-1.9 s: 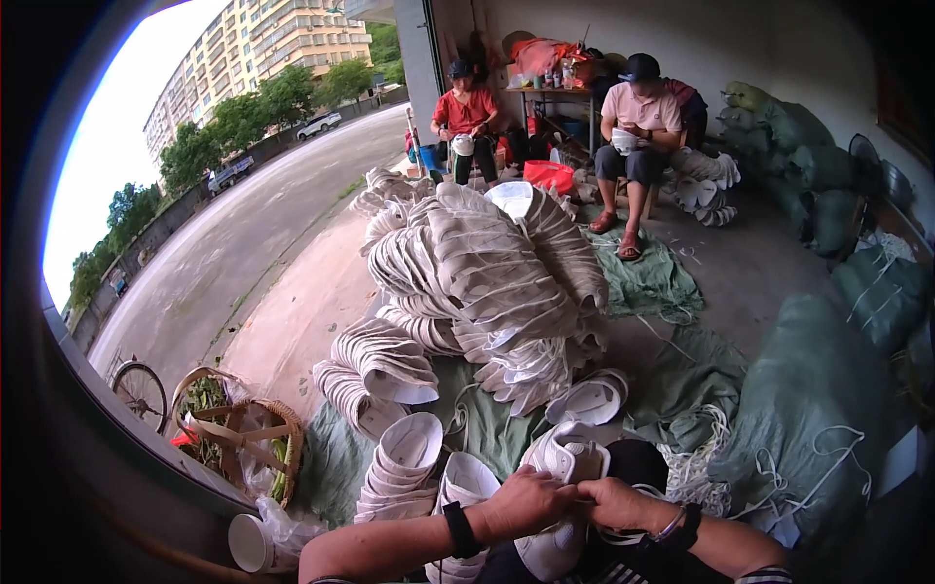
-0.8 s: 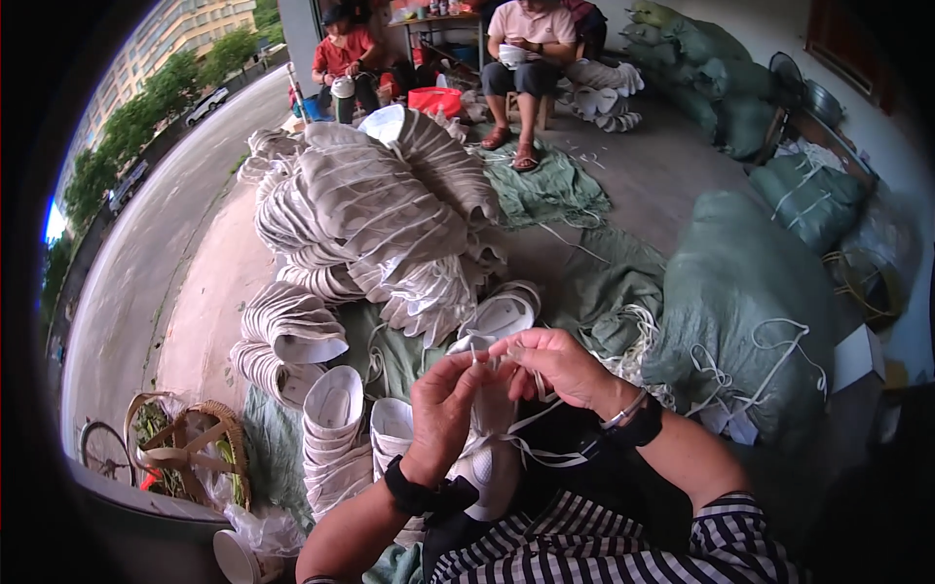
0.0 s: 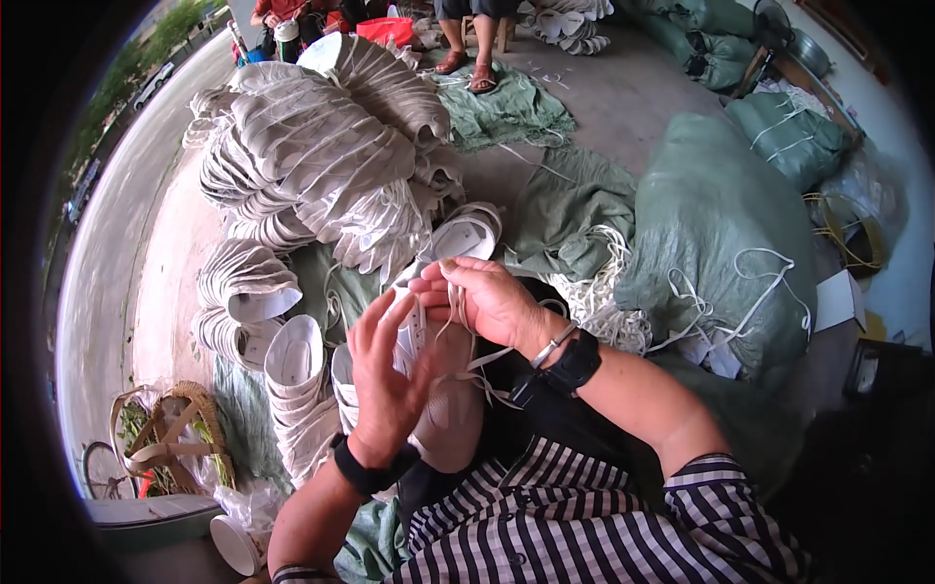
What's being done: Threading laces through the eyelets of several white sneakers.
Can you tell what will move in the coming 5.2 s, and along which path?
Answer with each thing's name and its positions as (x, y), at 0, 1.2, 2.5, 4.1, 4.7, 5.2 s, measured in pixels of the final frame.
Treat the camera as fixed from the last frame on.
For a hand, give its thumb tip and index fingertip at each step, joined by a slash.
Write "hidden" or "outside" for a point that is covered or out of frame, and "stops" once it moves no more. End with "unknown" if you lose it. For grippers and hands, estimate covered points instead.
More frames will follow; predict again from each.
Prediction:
white shoelace: (467, 350) (601, 243) (462, 352) (457, 359) (453, 370) (473, 354)
left hand: (443, 359)/(416, 301) (481, 325)/(493, 341) (430, 395)/(422, 385) (418, 401)/(418, 389) (397, 384)/(396, 403) (456, 388)/(458, 372)
right hand: (449, 264)/(426, 273) (757, 59)/(744, 52) (500, 355)/(504, 362) (500, 339)/(498, 354) (482, 399)/(506, 394) (484, 383)/(495, 391)

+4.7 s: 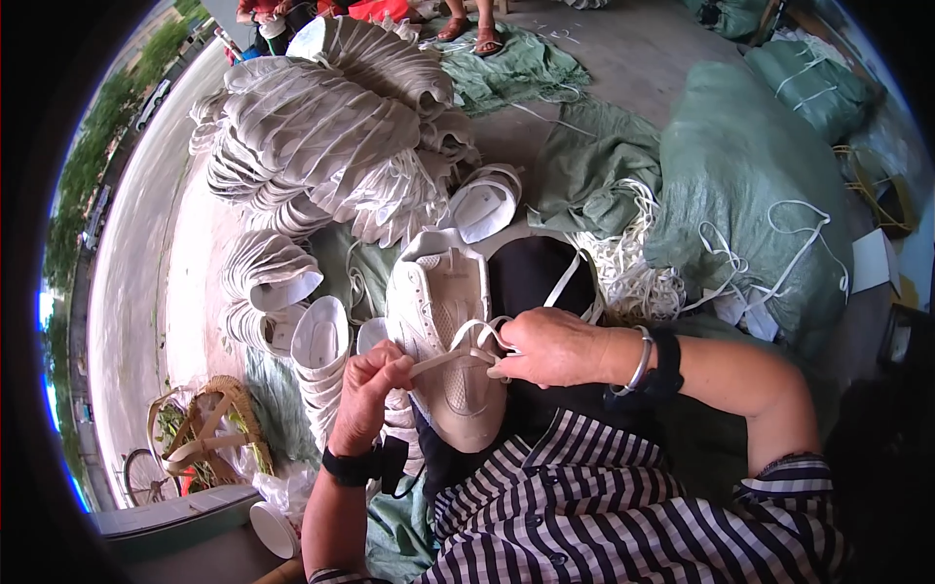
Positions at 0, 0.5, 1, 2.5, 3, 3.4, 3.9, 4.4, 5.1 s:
white sneaker: (450, 342) (448, 345) (453, 340) (458, 359) (467, 433) (409, 291) (448, 337) stops
white shoelace: (467, 343) (487, 325) (476, 310) (452, 331) (462, 322) (470, 316) (478, 308) (476, 344) (467, 337)
left hand: (409, 362)/(410, 381) (471, 362)/(472, 346) (483, 381)/(474, 369) (474, 344)/(469, 327) (473, 349)/(455, 356) (470, 348)/(473, 322) (206, 330)/(204, 300) (168, 479)/(168, 478) (389, 334)/(396, 331)
right hand: (500, 372)/(527, 366) (500, 355)/(513, 363) (478, 251)/(474, 258) (404, 275)/(347, 279) (442, 352)/(397, 345) (449, 326)/(406, 304) (648, 164)/(632, 157) (738, 309)/(740, 319) (576, 145)/(553, 154)

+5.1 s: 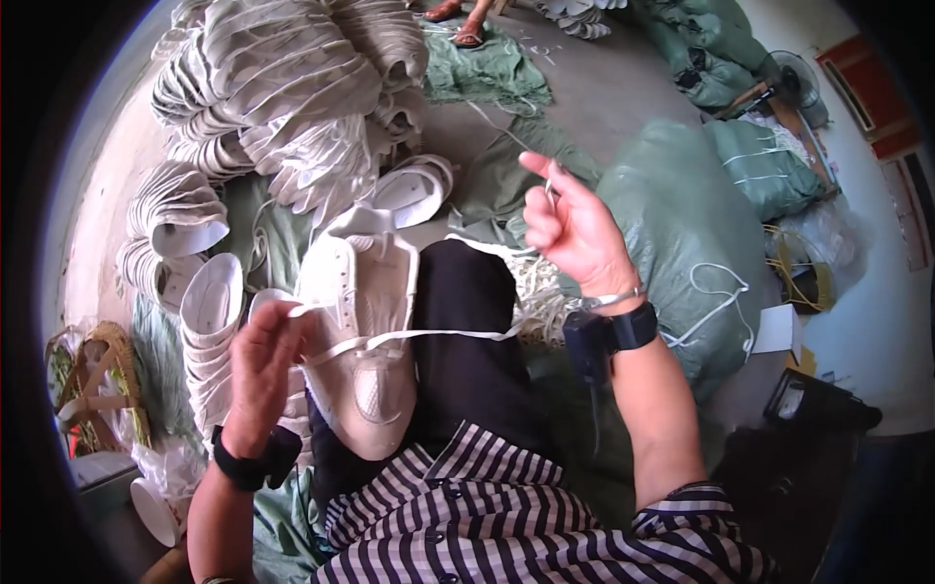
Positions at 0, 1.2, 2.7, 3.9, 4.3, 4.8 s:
white shoelace: (387, 337) (375, 345) (380, 343) (404, 350) (406, 352) (420, 359)
left hand: (297, 317)/(305, 315) (335, 350)/(335, 364) (344, 339)/(335, 345) (354, 326)/(354, 320) (398, 296)/(384, 299) (403, 339)/(390, 324)
right hand: (551, 164)/(523, 165) (426, 337)/(437, 331) (431, 342)/(432, 339) (428, 338)/(409, 321) (428, 341)/(427, 333) (423, 335)/(428, 332)

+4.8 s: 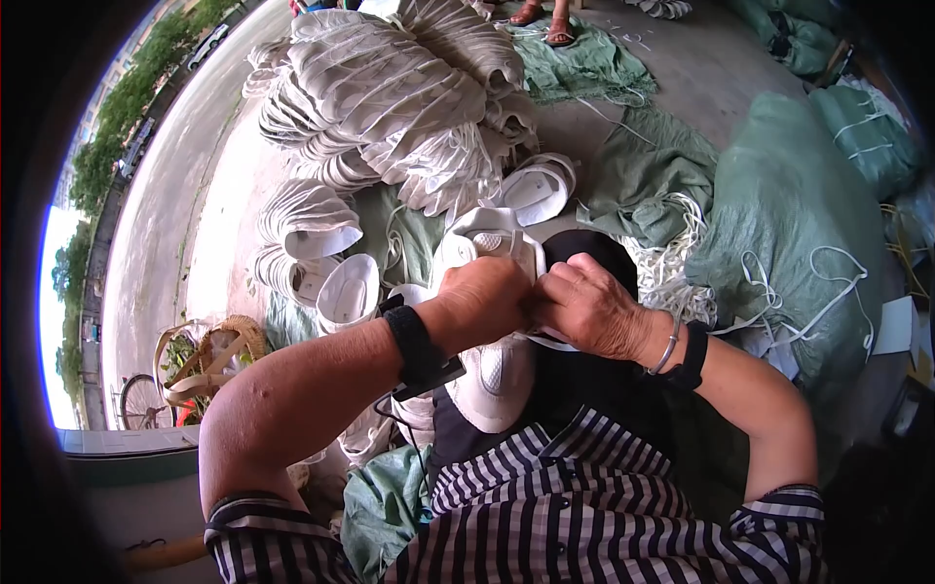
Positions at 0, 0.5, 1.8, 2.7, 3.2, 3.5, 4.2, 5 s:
white shoelace: (541, 340) (482, 322) (491, 317) (515, 318) (500, 320) (502, 309) (500, 310) (491, 309)
left hand: (526, 321)/(514, 309) (471, 258)/(468, 267) (252, 247)/(250, 255) (488, 320)/(479, 309) (451, 317)/(444, 306) (391, 268)/(380, 274) (398, 284)/(389, 294) (405, 284)/(394, 295)
right hand: (543, 317)/(548, 314) (541, 328)/(539, 314) (697, 208)/(685, 217) (544, 302)/(550, 302) (552, 335)/(556, 330) (623, 296)/(626, 303) (584, 313)/(584, 306) (534, 329)/(521, 312)

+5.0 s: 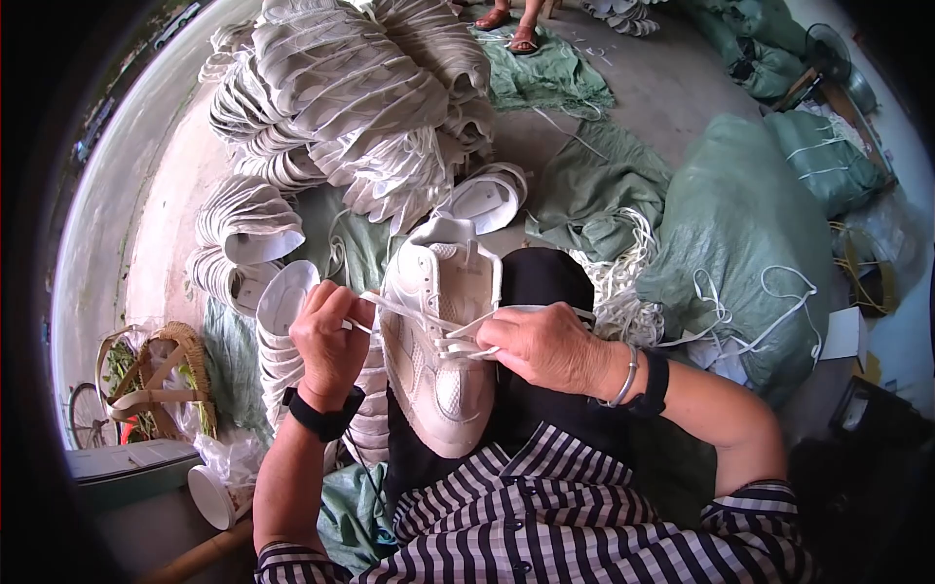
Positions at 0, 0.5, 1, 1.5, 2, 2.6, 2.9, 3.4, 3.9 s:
white shoelace: (453, 331) (452, 332) (455, 337) (470, 338) (450, 345) (446, 343) (448, 342) (454, 339) (499, 343)
left hand: (359, 302)/(347, 314) (316, 297)/(307, 309) (318, 330)/(307, 336) (332, 303)/(335, 297) (375, 315)/(379, 304) (398, 338)/(401, 352) (401, 335)/(402, 355) (413, 336)/(404, 331) (427, 330)/(435, 314)
right hand: (497, 352)/(486, 336) (499, 368)/(503, 369) (526, 342)/(528, 336) (600, 288)/(591, 282) (500, 340)/(509, 336) (488, 341)/(492, 334) (500, 333)/(496, 337) (508, 330)/(504, 324) (504, 326)/(499, 322)

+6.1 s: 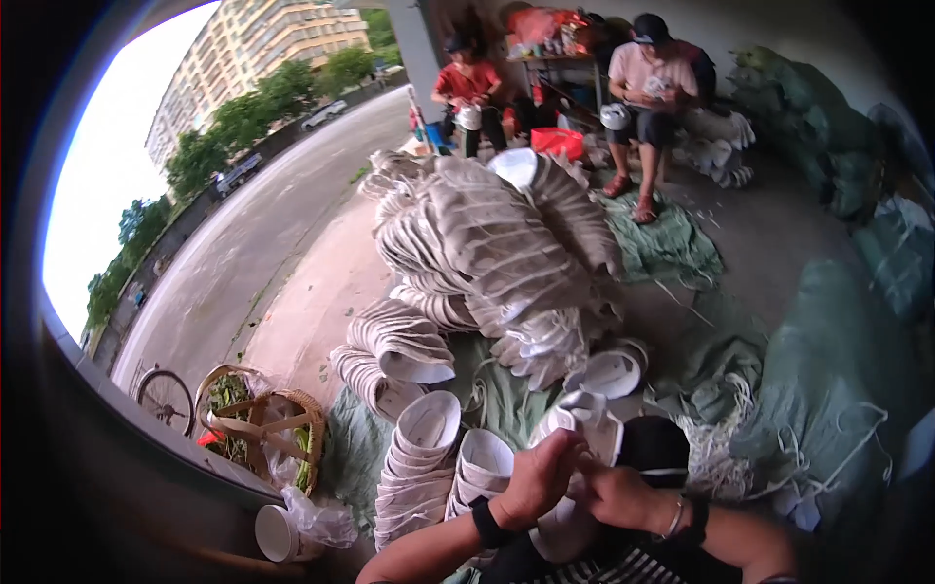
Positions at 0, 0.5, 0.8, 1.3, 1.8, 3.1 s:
left hand: (575, 447)/(577, 444) (283, 369)/(291, 370) (415, 394)/(417, 400) (575, 470)/(570, 466) (562, 475)/(559, 464) (536, 452)/(528, 455)
right hand: (573, 492)/(574, 478) (821, 357)/(815, 363) (736, 396)/(726, 406) (631, 432)/(623, 453) (639, 422)/(628, 447) (614, 507)/(623, 500)

